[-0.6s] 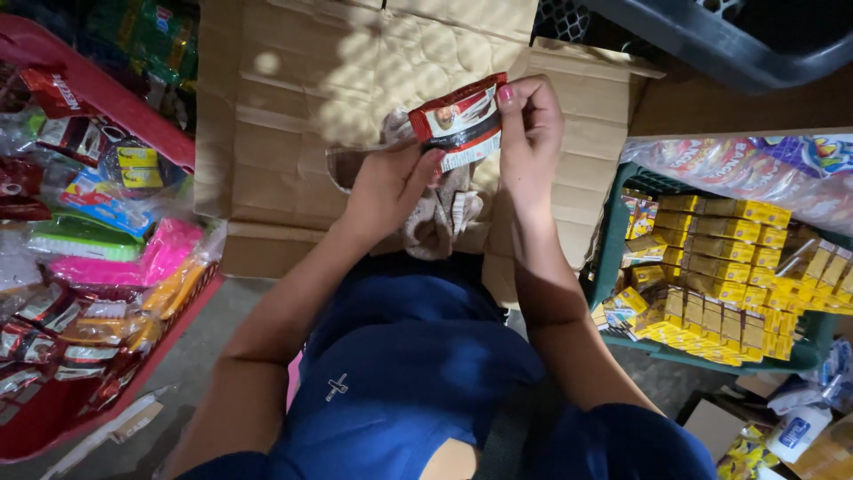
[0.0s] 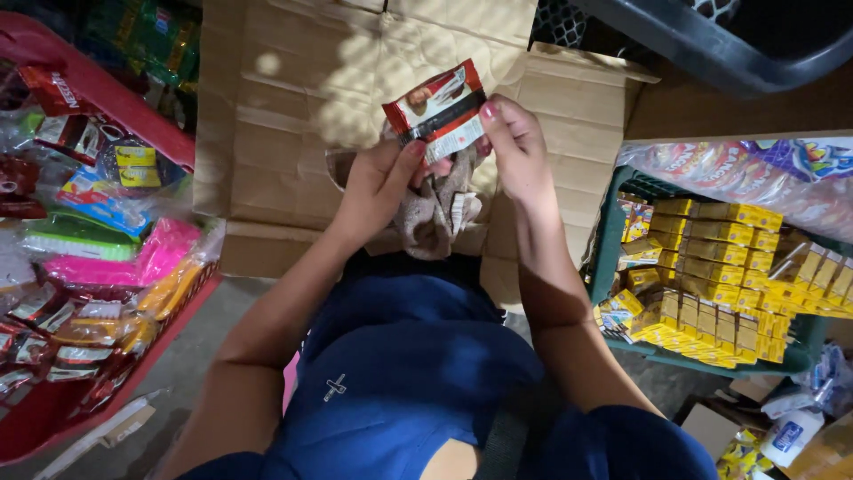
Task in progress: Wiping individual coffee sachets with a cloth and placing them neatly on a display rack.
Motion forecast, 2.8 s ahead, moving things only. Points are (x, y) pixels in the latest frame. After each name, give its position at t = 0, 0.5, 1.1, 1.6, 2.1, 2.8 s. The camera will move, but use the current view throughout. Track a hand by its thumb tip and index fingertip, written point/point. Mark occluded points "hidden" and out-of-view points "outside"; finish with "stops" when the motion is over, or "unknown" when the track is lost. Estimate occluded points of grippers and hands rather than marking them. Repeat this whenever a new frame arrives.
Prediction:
red Nescafe coffee sachet: (437, 113) (452, 157) (452, 152) (473, 136) (496, 125) (591, 75)
left hand: (416, 146)/(417, 189) (428, 179)/(400, 211) (436, 128)/(424, 176) (423, 107)/(445, 142) (500, 90)/(502, 79) (640, 60)/(671, 30)
right hand: (487, 106)/(480, 136) (493, 116)/(460, 127) (485, 119)/(476, 137) (451, 170)/(476, 98) (521, 139)/(508, 91) (567, 120)/(602, 64)

